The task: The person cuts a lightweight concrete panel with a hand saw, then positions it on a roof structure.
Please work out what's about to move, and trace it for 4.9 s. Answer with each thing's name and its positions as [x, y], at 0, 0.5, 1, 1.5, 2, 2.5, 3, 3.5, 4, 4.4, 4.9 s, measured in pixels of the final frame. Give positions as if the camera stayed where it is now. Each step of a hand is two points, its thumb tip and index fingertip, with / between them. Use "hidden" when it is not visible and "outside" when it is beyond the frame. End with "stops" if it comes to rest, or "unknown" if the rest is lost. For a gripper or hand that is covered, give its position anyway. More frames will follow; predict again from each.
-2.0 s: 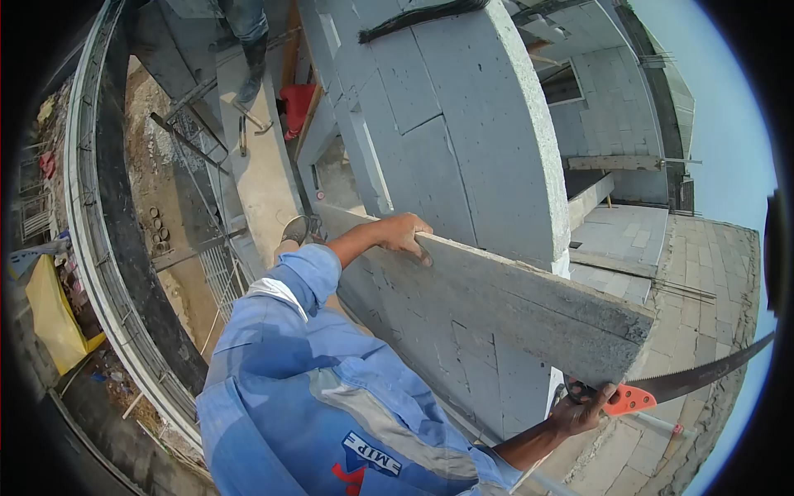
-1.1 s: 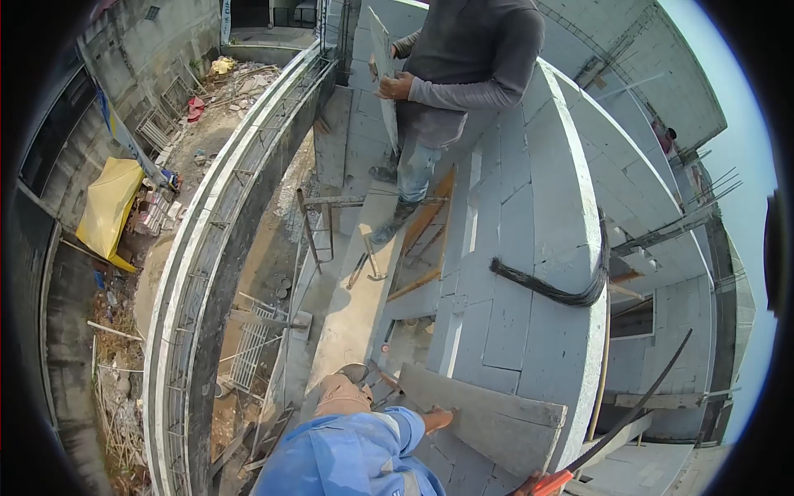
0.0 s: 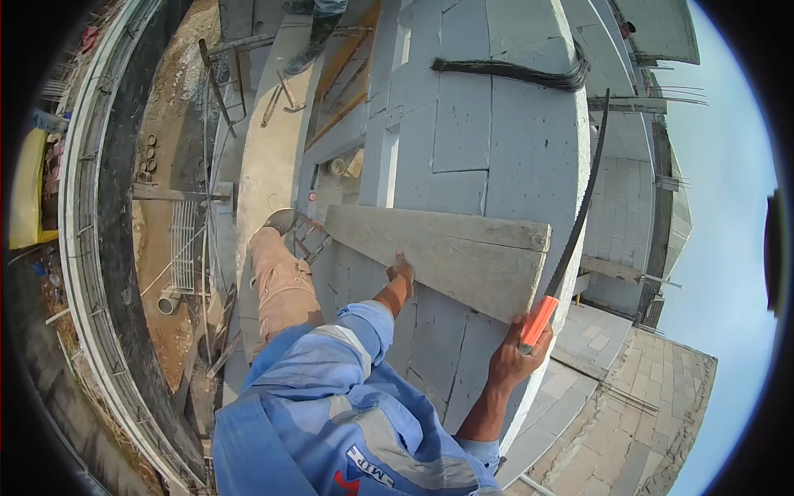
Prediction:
long gray cement-coated board: [419, 250] [434, 250] [425, 250] [443, 263] [475, 314] [542, 362] [581, 394] [524, 377] [533, 373] [527, 370] [526, 369]
hand saw with orange handle: [555, 283] [561, 298] [613, 317] [654, 370] [685, 446] outside outside outside outside [518, 426] [531, 427]
left hand: [397, 249]/[393, 270] [402, 250]/[401, 270] [408, 250]/[410, 260] [406, 234]/[386, 217] [457, 273]/[441, 269] [617, 379]/[614, 354] [614, 446]/[625, 418] [533, 427]/[538, 405] [547, 415]/[542, 392] [541, 415]/[534, 388] [535, 415]/[532, 387]
right hand: [521, 315]/[532, 315] [528, 323]/[538, 322] [558, 337]/[563, 339] [600, 371]/[596, 371] [643, 449]/[646, 446] outside outside outside [460, 472]/[445, 488] [503, 415]/[476, 420] [511, 426]/[492, 406]

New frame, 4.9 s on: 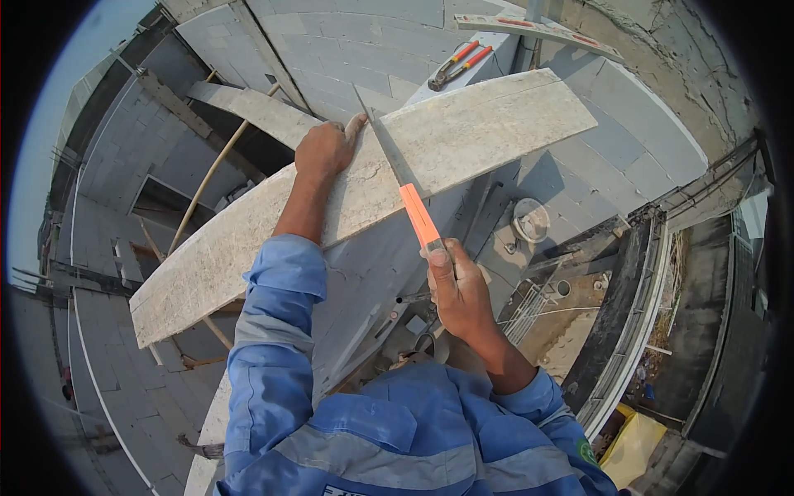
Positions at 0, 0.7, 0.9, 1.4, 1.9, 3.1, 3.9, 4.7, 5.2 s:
hand saw with orange handle: [402, 177] [424, 232] [411, 196] [407, 184] [398, 167] [445, 302] [443, 286] stops
left hand: [365, 118]/[343, 142] [350, 117]/[334, 135] [353, 117]/[333, 135] [358, 115]/[338, 132] [363, 116]/[341, 135] [345, 117]/[331, 130] stops
right hand: [436, 256]/[428, 258] [452, 320]/[449, 303] [432, 275]/[439, 262] [432, 258]/[438, 253] [422, 246]/[433, 241] [460, 353]/[461, 335] [456, 341]/[457, 331] [463, 356]/[472, 353] [468, 363]/[466, 348]

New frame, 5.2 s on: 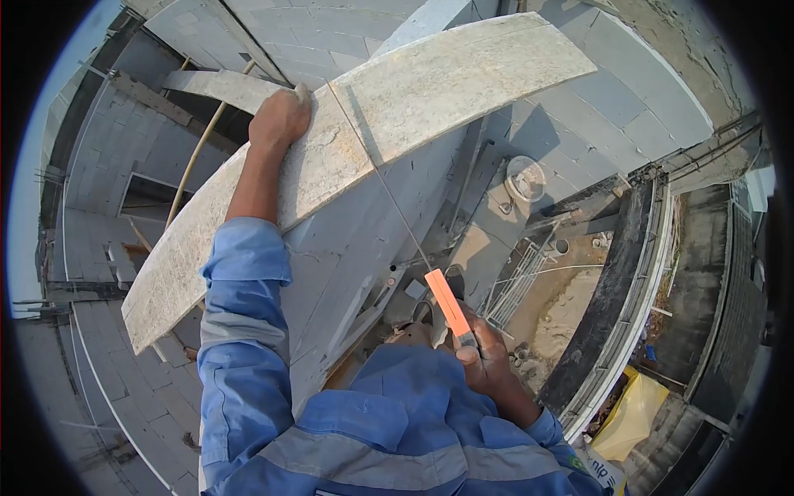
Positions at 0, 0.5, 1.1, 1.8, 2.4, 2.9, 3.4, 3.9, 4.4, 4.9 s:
hand saw with orange handle: [426, 262] [430, 259] [422, 197] [355, 150] [377, 147] [356, 116] [335, 83] [363, 132] [393, 185] [409, 220]
left hand: [304, 86]/[289, 104] [306, 85]/[291, 102] [298, 81]/[291, 101] [285, 77]/[279, 101] [298, 79]/[285, 105] [305, 71]/[290, 98] [319, 75]/[304, 102] [317, 79]/[303, 104] unknown
right hand: [456, 352]/[456, 331] [465, 357]/[466, 325] [484, 329]/[473, 294] [413, 260]/[426, 233] [431, 266]/[441, 238] [407, 202]/[421, 187] [367, 153]/[393, 135] [399, 229]/[418, 206] [428, 298]/[440, 266] [437, 328]/[450, 297]

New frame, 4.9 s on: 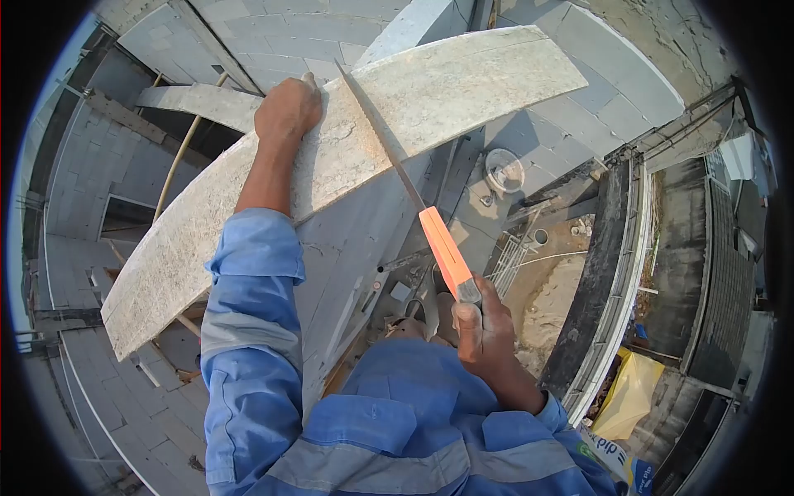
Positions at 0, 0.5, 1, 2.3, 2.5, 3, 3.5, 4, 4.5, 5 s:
hand saw with orange handle: [418, 201] [424, 206] [429, 221] [438, 238] [369, 108] [379, 121] [380, 116] [383, 120] [379, 116] [384, 137]
right hand: [457, 303]/[464, 273] [458, 297]/[461, 267] [460, 322]/[467, 291] [473, 335]/[473, 306] [398, 188]/[413, 169] [406, 206]/[420, 188] [408, 209]/[420, 191] [407, 206]/[421, 190] [410, 210]/[423, 190] [413, 232]/[426, 209]

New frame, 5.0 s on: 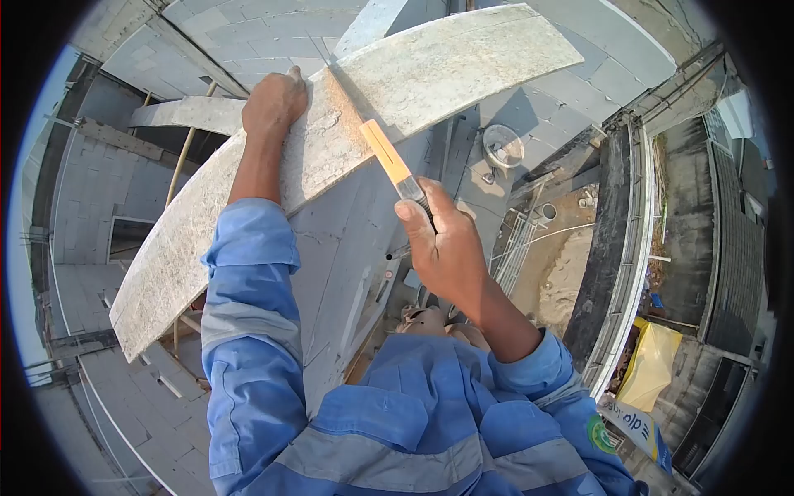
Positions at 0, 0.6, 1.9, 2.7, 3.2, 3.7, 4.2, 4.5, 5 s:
hand saw with orange handle: [361, 117] [414, 186] [412, 184] [372, 137] [421, 199] [420, 191] [379, 140] [414, 194] [414, 193]
left hand: [295, 73]/[282, 91] [292, 71]/[279, 92] [283, 70]/[273, 92] [284, 70]/[270, 91] [284, 71]/[271, 91] [283, 70]/[269, 93] [285, 72]/[273, 95] [286, 69]/[271, 93] [284, 70]/[266, 93]
right hand: [401, 207]/[413, 183] [468, 292]/[468, 264] [454, 275]/[458, 235] [426, 224]/[433, 197] [461, 284]/[464, 248] [464, 270]/[465, 236] [433, 232]/[439, 210] [464, 295]/[467, 259] [462, 287]/[471, 252]

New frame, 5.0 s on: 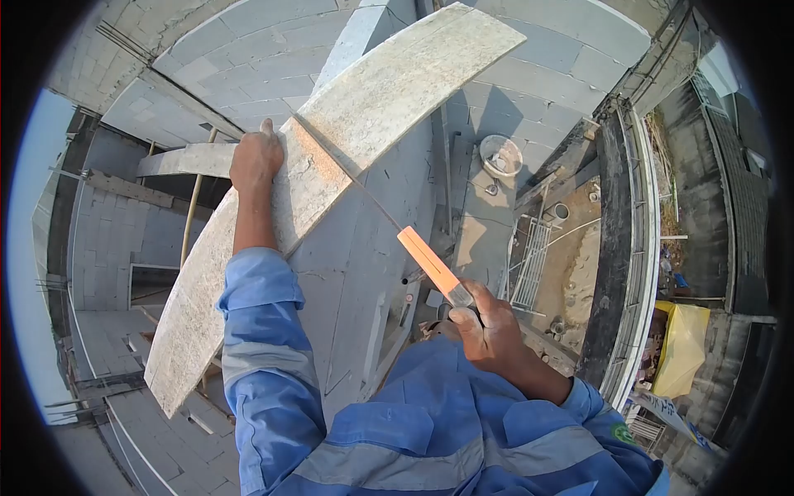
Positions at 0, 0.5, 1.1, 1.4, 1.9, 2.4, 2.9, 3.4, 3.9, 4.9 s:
long gray cement-coated board: [278, 195] [273, 197] [281, 188] [279, 189] [282, 199] [286, 176] [285, 173] [298, 163] [317, 150] [343, 95]
hand saw with orange handle: [396, 224] [372, 198] [606, 290] [654, 119] outside stops
left hand: [268, 122]/[256, 144] [269, 122]/[260, 146] [271, 122]/[262, 154] [270, 115]/[265, 156] [268, 130]/[258, 163] [264, 125]/[260, 158] [263, 129]/[261, 162] [318, 88]/[306, 118] [334, 82]/[303, 78] [331, 78]/[309, 95]
right hand: [448, 308]/[454, 273] [430, 283]/[430, 255] [667, 359]/[634, 343] [651, 162]/[650, 160] outside outside [475, 19]/[461, 6] [581, 110]/[573, 91] [602, 116]/[591, 92] [588, 134]/[599, 141]

